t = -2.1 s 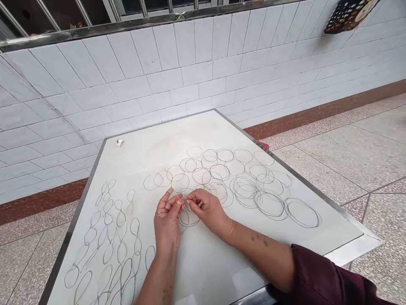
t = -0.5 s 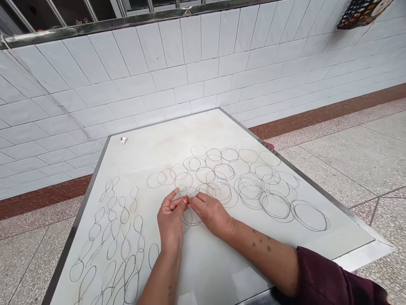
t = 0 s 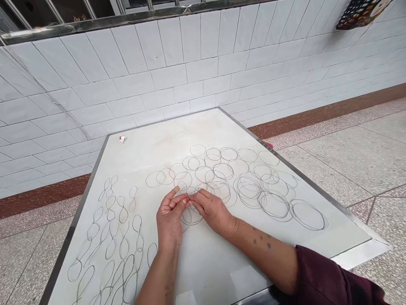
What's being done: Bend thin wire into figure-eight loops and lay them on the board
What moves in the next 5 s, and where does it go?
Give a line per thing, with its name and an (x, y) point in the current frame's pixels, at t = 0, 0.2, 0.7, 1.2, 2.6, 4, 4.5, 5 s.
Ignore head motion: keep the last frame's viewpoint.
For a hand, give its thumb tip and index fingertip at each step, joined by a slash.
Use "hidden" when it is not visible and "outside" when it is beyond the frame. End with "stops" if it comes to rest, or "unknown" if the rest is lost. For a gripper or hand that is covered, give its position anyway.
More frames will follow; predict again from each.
thin wire loop: (189, 202) (188, 203) (188, 202) (188, 203) (195, 199) (198, 205) (197, 200) (194, 198)
left hand: (186, 197)/(178, 188) (186, 197)/(178, 190) (185, 197)/(178, 191) (186, 197)/(178, 190) (198, 201)/(186, 186) (204, 212)/(198, 194) (200, 204)/(192, 191) (197, 202)/(189, 191)
right hand: (193, 201)/(191, 206) (194, 202)/(192, 209) (201, 206)/(188, 207) (191, 202)/(189, 203) (194, 197)/(191, 193) (199, 202)/(201, 211) (195, 192)/(194, 201) (194, 188)/(192, 197)

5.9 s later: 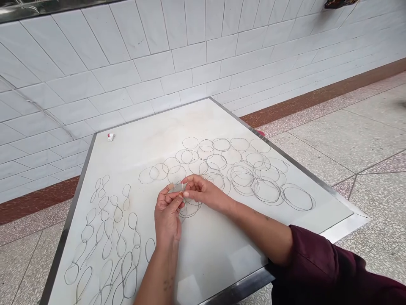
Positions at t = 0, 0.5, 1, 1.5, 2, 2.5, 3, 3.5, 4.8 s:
thin wire loop: (181, 191) (181, 190) (183, 195) (183, 193) (183, 192) (182, 192) (182, 191) (184, 190) (188, 196)
left hand: (183, 192)/(173, 184) (184, 192)/(173, 185) (184, 191)/(173, 184) (182, 190)/(175, 183) (182, 190)/(177, 183) (183, 189)/(176, 184) (183, 190)/(178, 185) (186, 191)/(180, 185) (191, 197)/(176, 180)
right hand: (184, 193)/(182, 184) (184, 200)/(183, 191) (187, 199)/(183, 198) (187, 196)/(185, 195) (185, 196)/(185, 194) (186, 197)/(187, 187) (185, 199)/(187, 184) (185, 199)/(186, 185) (187, 194)/(187, 194)

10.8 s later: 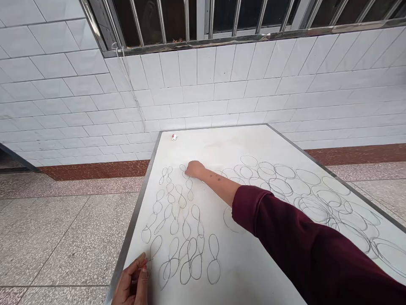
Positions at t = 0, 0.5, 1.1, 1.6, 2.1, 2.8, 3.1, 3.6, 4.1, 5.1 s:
thin wire loop: (184, 169) (189, 205) (203, 254) (208, 273) (212, 278) (222, 295) (224, 303) (231, 301) stops
right hand: (185, 172)/(187, 172) (192, 208)/(192, 209) (205, 260)/(205, 258) (212, 276)/(211, 276) (215, 280)/(215, 283) (228, 302)/(223, 292) outside/(223, 300) (232, 304)/(231, 294) (232, 304)/(229, 293) (232, 298)/(228, 290)

